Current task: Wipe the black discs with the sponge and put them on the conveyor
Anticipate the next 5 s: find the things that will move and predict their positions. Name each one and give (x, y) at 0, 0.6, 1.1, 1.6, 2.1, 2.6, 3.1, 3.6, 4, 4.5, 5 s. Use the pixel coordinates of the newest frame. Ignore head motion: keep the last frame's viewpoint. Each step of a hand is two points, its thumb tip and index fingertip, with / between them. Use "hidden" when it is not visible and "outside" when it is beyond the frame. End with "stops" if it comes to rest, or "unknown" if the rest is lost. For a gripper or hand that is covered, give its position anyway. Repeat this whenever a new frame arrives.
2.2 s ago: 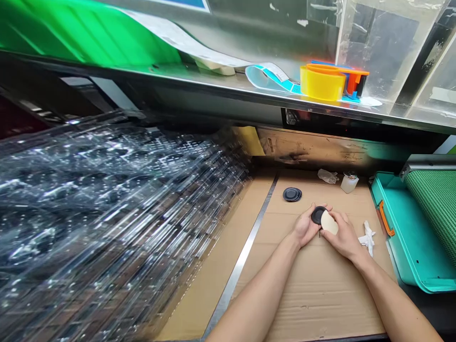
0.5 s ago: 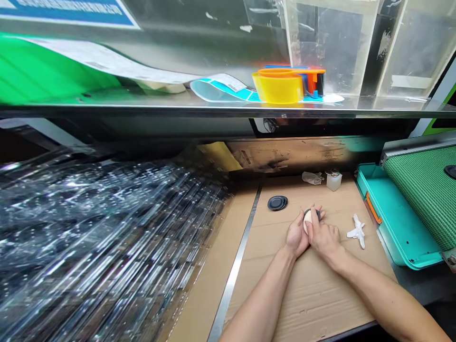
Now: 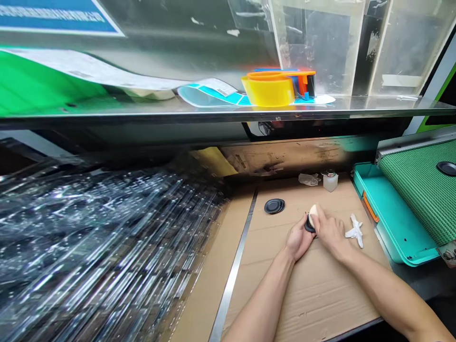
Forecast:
black plastic disc: (309, 224) (310, 222) (309, 220) (310, 221) (296, 214) (298, 220) (295, 217) (279, 210) (268, 205) (281, 209) (297, 221)
cream half-round sponge: (313, 215) (324, 208) (312, 233) (320, 211) (318, 228) (308, 234) (303, 235) (318, 231) (329, 228) (330, 232) (317, 243)
small white cloth: (355, 230) (355, 230) (355, 230) (355, 230) (355, 230) (355, 230) (355, 230) (355, 230) (355, 230) (355, 230) (339, 222)
left hand: (307, 212)/(317, 209) (303, 212)/(312, 209) (306, 212)/(315, 212) (304, 213)/(313, 212) (295, 207)/(295, 203) (310, 219)/(291, 202) (308, 218)/(294, 208) unknown
right hand: (313, 214)/(320, 200) (321, 209)/(324, 202) (310, 228)/(308, 226) (316, 215)/(316, 208) (315, 226)/(314, 219) (314, 228)/(313, 221) (313, 227)/(313, 220) (313, 229)/(312, 223) (312, 230)/(313, 226) (313, 228)/(315, 229) (338, 217)/(337, 218)

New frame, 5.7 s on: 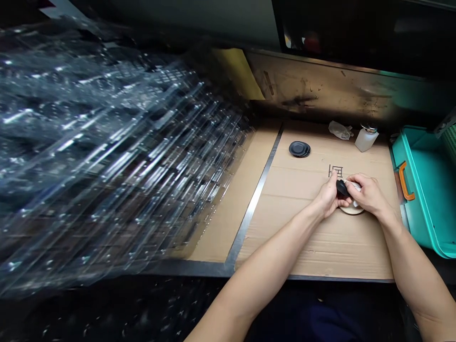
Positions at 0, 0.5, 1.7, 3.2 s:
black plastic disc: (341, 189) (349, 195) (348, 201) (306, 170)
small white cloth: (354, 190) (356, 196) (355, 206) (361, 187)
left hand: (336, 171)/(352, 187) (346, 172)/(352, 201) (345, 177)/(351, 203) (320, 169)/(311, 166)
right hand: (349, 183)/(346, 184) (351, 186)/(347, 190) (351, 188)/(348, 191) (363, 176)/(360, 174)

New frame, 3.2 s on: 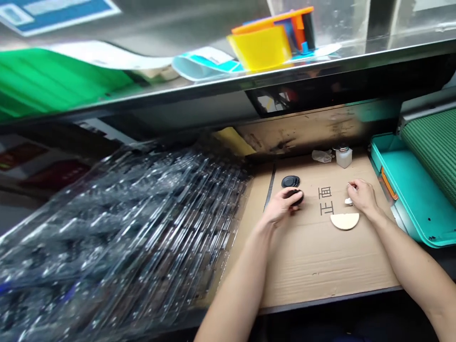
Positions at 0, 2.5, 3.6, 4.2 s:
black plastic disc: (294, 198) (344, 312) (338, 299) (335, 296)
left hand: (304, 193)/(299, 193) (346, 301)/(349, 299) (351, 307)/(344, 282) (331, 279)/(336, 280)
right hand: (350, 186)/(348, 186) outside outside outside

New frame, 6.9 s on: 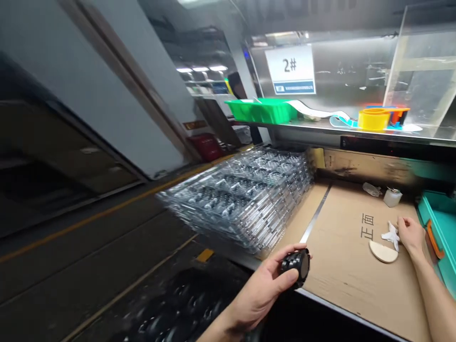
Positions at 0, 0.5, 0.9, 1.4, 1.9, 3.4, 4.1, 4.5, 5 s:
black plastic disc: (293, 265) (245, 142) hidden hidden hidden hidden hidden hidden hidden
black plastic disc: (301, 267) (248, 144) hidden hidden hidden hidden hidden hidden hidden
black plastic disc: hidden hidden hidden hidden hidden (392, 208) (372, 221) (369, 219) (368, 217)
cream half-round sponge: (383, 252) (383, 252) (383, 252) (383, 252) (383, 252) hidden (371, 225) (375, 215) (373, 217)
left hand: (297, 273)/(302, 247) (257, 148)/(251, 139) (262, 151)/(251, 144) (277, 152)/(268, 147) (298, 156)/(288, 149) (402, 200)/(395, 200) (369, 214)/(378, 214) stops
right hand: (400, 218)/(397, 222) (390, 228)/(389, 231) (389, 231)/(389, 234) (388, 230)/(387, 233) (388, 229)/(385, 231) (384, 243)/(381, 235) (370, 229)/(369, 220) (369, 223)/(369, 214) (370, 224)/(369, 215)

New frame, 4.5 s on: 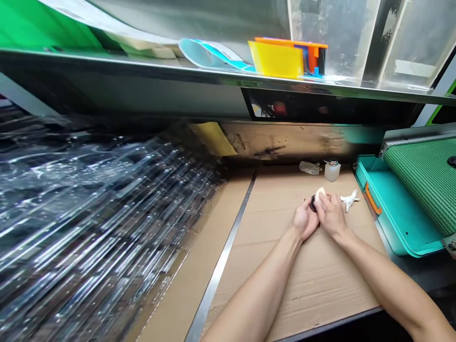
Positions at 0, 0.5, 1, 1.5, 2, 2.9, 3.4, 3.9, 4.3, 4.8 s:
black plastic disc: (314, 202) (312, 201) (318, 205) (314, 208) (316, 205) (311, 203) (306, 193) (313, 200) (313, 203) (316, 208)
cream half-round sponge: (320, 197) (318, 199) (325, 210) (320, 205) (326, 200) (331, 203) (326, 214) (324, 219) (327, 232) (327, 232)
small white cloth: (350, 199) (350, 199) (350, 199) (350, 199) (350, 199) (350, 199) (350, 199) (350, 199) (345, 200) (327, 207)
left hand: (313, 198)/(322, 192) (311, 197)/(321, 192) (313, 196)/(323, 193) (314, 197)/(324, 195) (312, 197)/(322, 195) (303, 195)/(313, 194) (306, 192)/(303, 185) (323, 205)/(308, 184) (306, 191)/(319, 196) (310, 192)/(325, 204)
right hand: (315, 208)/(314, 197) (316, 208)/(314, 198) (322, 209)/(321, 205) (322, 203)/(323, 198) (323, 200)/(327, 195) (329, 200)/(333, 194) (325, 209)/(325, 208) (324, 210)/(324, 209) (343, 199)/(343, 195) (325, 212)/(323, 210)

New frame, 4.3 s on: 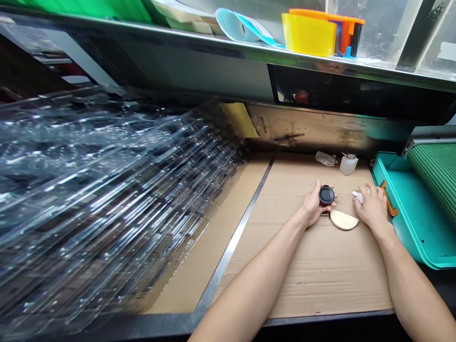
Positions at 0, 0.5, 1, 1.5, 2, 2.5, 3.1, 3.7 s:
black plastic disc: (326, 195) (329, 200) (333, 206) (337, 211) (338, 215) (339, 212) (323, 198) (319, 190)
cream half-round sponge: (343, 220) (343, 220) (343, 220) (343, 220) (343, 220) (343, 220) (343, 220) (340, 231)
small white cloth: (358, 197) (340, 200) (343, 207) (346, 218) (343, 223) (343, 220) (353, 213) hidden
left hand: (321, 181)/(333, 188) (324, 183)/(338, 197) (328, 187)/(341, 205) (336, 189)/(342, 215) (340, 191)/(341, 217) (339, 192)/(341, 218) (313, 183)/(334, 196) (314, 178)/(324, 181)
right hand: (357, 195)/(357, 191) (337, 205)/(336, 203) (342, 198)/(338, 197) (345, 205)/(341, 209) (343, 206)/(340, 209) (343, 206)/(341, 210) (354, 198)/(351, 201) (338, 222)/(341, 216)

